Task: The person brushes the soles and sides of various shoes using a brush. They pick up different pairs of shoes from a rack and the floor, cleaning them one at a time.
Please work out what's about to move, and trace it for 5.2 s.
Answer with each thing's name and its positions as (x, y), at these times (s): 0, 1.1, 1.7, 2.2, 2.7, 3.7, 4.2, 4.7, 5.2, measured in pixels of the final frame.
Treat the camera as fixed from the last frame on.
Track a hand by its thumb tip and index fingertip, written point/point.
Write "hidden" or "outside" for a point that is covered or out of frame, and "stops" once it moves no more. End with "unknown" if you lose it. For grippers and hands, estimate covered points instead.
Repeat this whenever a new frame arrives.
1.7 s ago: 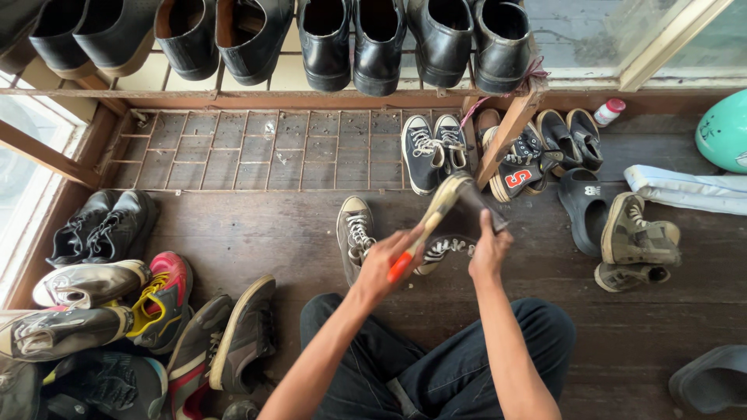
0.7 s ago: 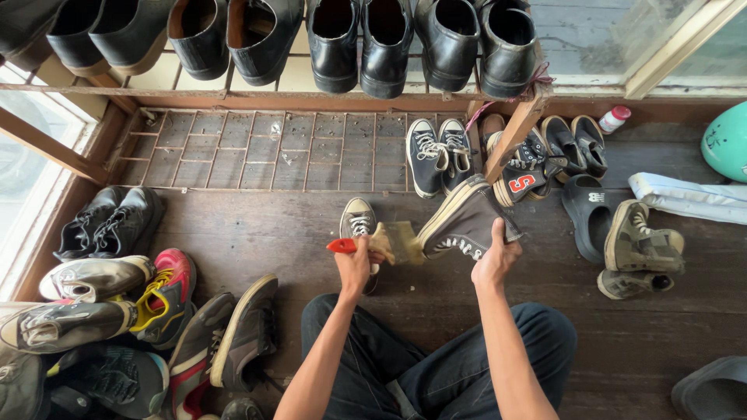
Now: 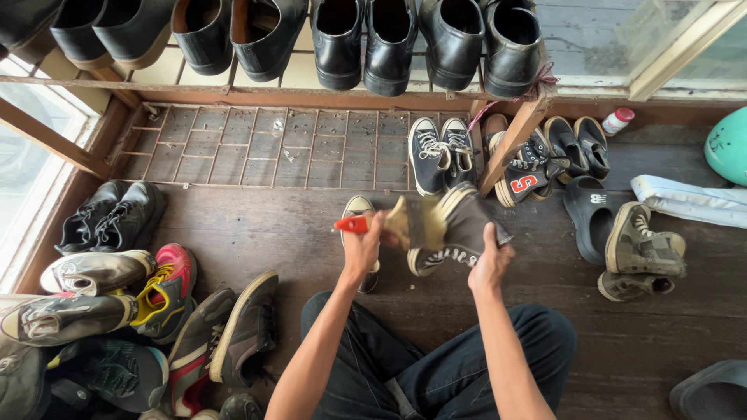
paintbrush with red-tipped handle: (394, 223) (399, 260) (407, 243) (409, 229) (388, 260) (382, 242) (389, 243) (411, 257) (364, 207)
gray high-top canvas sneaker: (460, 228) (467, 216) (457, 225) (450, 228) (458, 223) (437, 233) (428, 238) (448, 248) (448, 243)
left hand: (379, 213)/(390, 211) (400, 270)/(398, 251) (405, 257)/(404, 236) (406, 238)/(403, 219) (389, 267)/(387, 252) (386, 240)/(390, 236) (387, 238)/(392, 233) (411, 263)/(412, 252) (367, 215)/(362, 207)
right hand: (493, 226)/(487, 226) (502, 214)/(496, 211) (493, 221)/(486, 220) (478, 228)/(473, 223) (497, 220)/(492, 217) (464, 238)/(458, 233) (467, 230)/(465, 219) (435, 226)/(460, 223) (470, 232)/(479, 232)

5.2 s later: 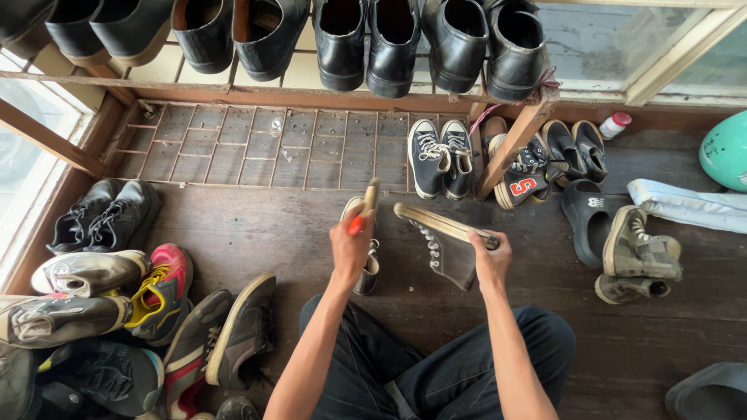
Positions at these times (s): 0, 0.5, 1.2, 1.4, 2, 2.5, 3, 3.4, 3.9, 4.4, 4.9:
paintbrush with red-tipped handle: (366, 205) (411, 216) (431, 222) (386, 200) (432, 227) (396, 197) (433, 231) (372, 195) (430, 242) (350, 197) (376, 242)
gray high-top canvas sneaker: (449, 243) (448, 243) (448, 249) (458, 243) (467, 241) (446, 242) (446, 234) (454, 239) (422, 237) (432, 230) (405, 201)
left hand: (370, 214)/(365, 205) (399, 206)/(402, 218) (425, 215)/(425, 218) (383, 189)/(384, 199) (434, 213)/(431, 213) (402, 198)/(397, 191) (426, 204)/(425, 222) (372, 197)/(372, 194) (428, 237)/(430, 236) (347, 196)/(348, 193) (386, 238)/(376, 236)
right hand: (472, 231)/(481, 232) (475, 237)/(479, 234) (479, 238)/(481, 236) (483, 245)/(485, 239) (442, 262)/(472, 229) (444, 275)/(467, 239) (437, 265)/(462, 238) (492, 246)/(488, 240) (472, 255)/(457, 248) (479, 253)/(458, 242) (446, 237)/(428, 228)

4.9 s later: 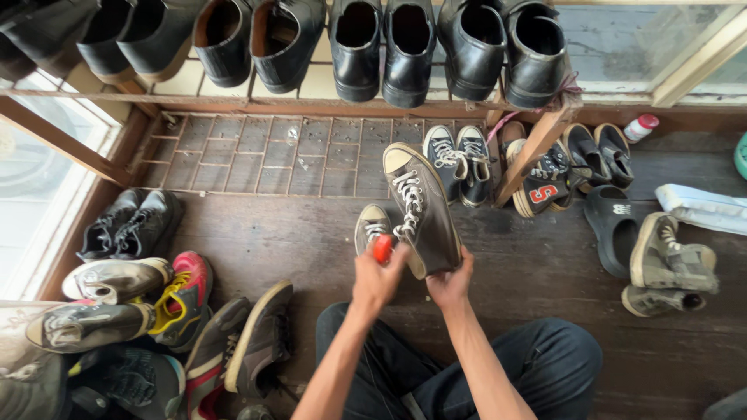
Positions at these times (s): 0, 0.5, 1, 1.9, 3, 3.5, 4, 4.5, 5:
paintbrush with red-tipped handle: (393, 251) (355, 240) (366, 213) (361, 224) (338, 254) (339, 257) (342, 253) (344, 252) (345, 244)
gray high-top canvas sneaker: (423, 210) (376, 191) (400, 170) (408, 158) stops
gray high-top canvas sneaker: (371, 230) (371, 230) (371, 230) (371, 230) (354, 273) (341, 274) (332, 246) (336, 233) (401, 256)
left hand: (403, 247)/(393, 244) (385, 214)/(386, 211) (394, 193)/(387, 186) (381, 214)/(378, 214) (345, 260)/(338, 252) (348, 262)/(340, 254) (350, 259)/(342, 251) (351, 259)/(344, 252) (349, 255)/(340, 244)
right hand: (463, 245)/(445, 236) (402, 241)/(415, 215) (402, 202)/(409, 192) (407, 187)/(425, 184) (372, 311)/(392, 270) (380, 298)/(403, 270) (376, 290)/(405, 264) (384, 281)/(409, 259) (436, 268)/(423, 263)

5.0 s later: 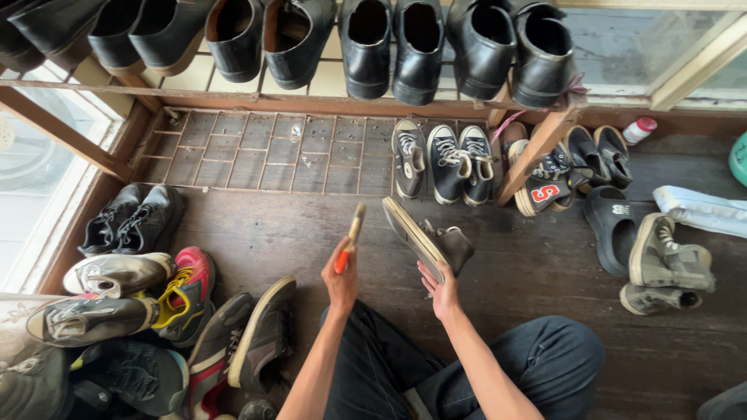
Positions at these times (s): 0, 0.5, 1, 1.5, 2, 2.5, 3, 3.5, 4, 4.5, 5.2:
paintbrush with red-tipped handle: (351, 237) (432, 226) (407, 185) (437, 234) (433, 210) (406, 200) (456, 257) (393, 179) (448, 254) (412, 194) (394, 187)
gray high-top canvas sneaker: (430, 240) (456, 235) (463, 232) (462, 229) (467, 229) (460, 233) (461, 217) (445, 221) (460, 208) (455, 226) (458, 221)
left hand: (355, 248)/(346, 237) (434, 235)/(433, 226) (404, 198)/(404, 190) (424, 221)/(424, 222) (432, 227)/(434, 219) (397, 194)/(399, 192) (443, 261)/(445, 255) (392, 188)/(390, 184) (433, 250)/(438, 248) (414, 204)/(413, 198) (396, 186)/(397, 190)
right hand: (440, 262)/(426, 258) (455, 259)/(446, 252) (466, 257)/(451, 248) (471, 258)/(460, 248) (470, 256)/(456, 244) (478, 258)/(453, 248) (494, 248)/(464, 238) (486, 251)/(449, 246) (501, 238)/(462, 231) (477, 251)/(451, 241) (479, 249)/(456, 241)

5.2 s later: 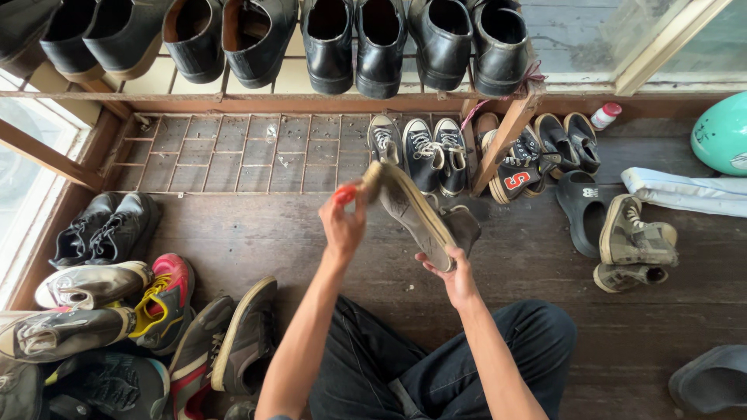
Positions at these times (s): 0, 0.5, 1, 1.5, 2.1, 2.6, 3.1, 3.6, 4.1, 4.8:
paintbrush with red-tipped handle: (362, 187) (429, 248) (371, 192) (370, 203) (424, 256) (351, 189) (365, 204) (395, 239) (356, 248) (344, 242)
gray high-top canvas sneaker: (425, 218) (431, 215) (429, 225) (424, 225) (424, 205) (412, 207) (422, 204) (421, 201) (414, 223) (399, 237)
left hand: (363, 186)/(365, 190) (421, 249)/(421, 241) (373, 194)/(369, 190) (355, 195)/(359, 192) (414, 257)/(420, 252) (348, 199)/(342, 189) (353, 211)/(355, 207) (388, 241)/(390, 235) (368, 192)/(363, 208) (343, 212)/(346, 192)
right hand: (450, 245)/(428, 237) (443, 249)/(442, 240) (444, 254)/(431, 242) (451, 247)/(430, 240) (468, 231)/(436, 228) (460, 237)/(420, 237) (465, 235)/(424, 242) (462, 230)/(432, 235) (422, 262)/(420, 256) (442, 247)/(402, 262)

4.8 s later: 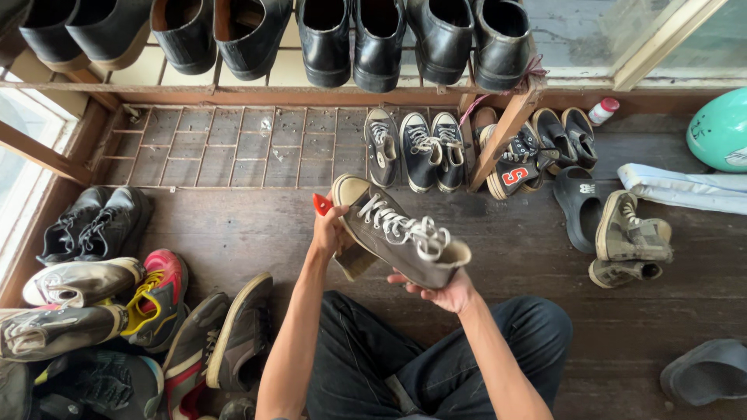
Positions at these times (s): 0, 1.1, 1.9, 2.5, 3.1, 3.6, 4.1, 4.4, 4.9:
paintbrush with red-tipped handle: (343, 239) (366, 186) (430, 233) (374, 180) (350, 165) (427, 228) (393, 216) (409, 224) (391, 220)
gray high-top canvas sneaker: (399, 234) (404, 230) (411, 217) (417, 231) (411, 227) (412, 237) (429, 230) (424, 233) (411, 230)
left hand: (342, 209)/(346, 189) (368, 196)/(366, 191) (419, 234)/(419, 221) (375, 192)/(376, 186) (343, 163)/(342, 159) (421, 225)/(421, 218) (389, 216)/(387, 208) (403, 237)/(401, 225) (387, 229)/(383, 219)
right hand: (442, 244)/(402, 259) (422, 248)/(438, 229) (434, 246)/(448, 229) (446, 237)/(451, 226) (441, 241)/(444, 230) (434, 242)/(445, 231) (423, 230)/(442, 216) (410, 229)/(429, 209) (400, 226)/(419, 194)

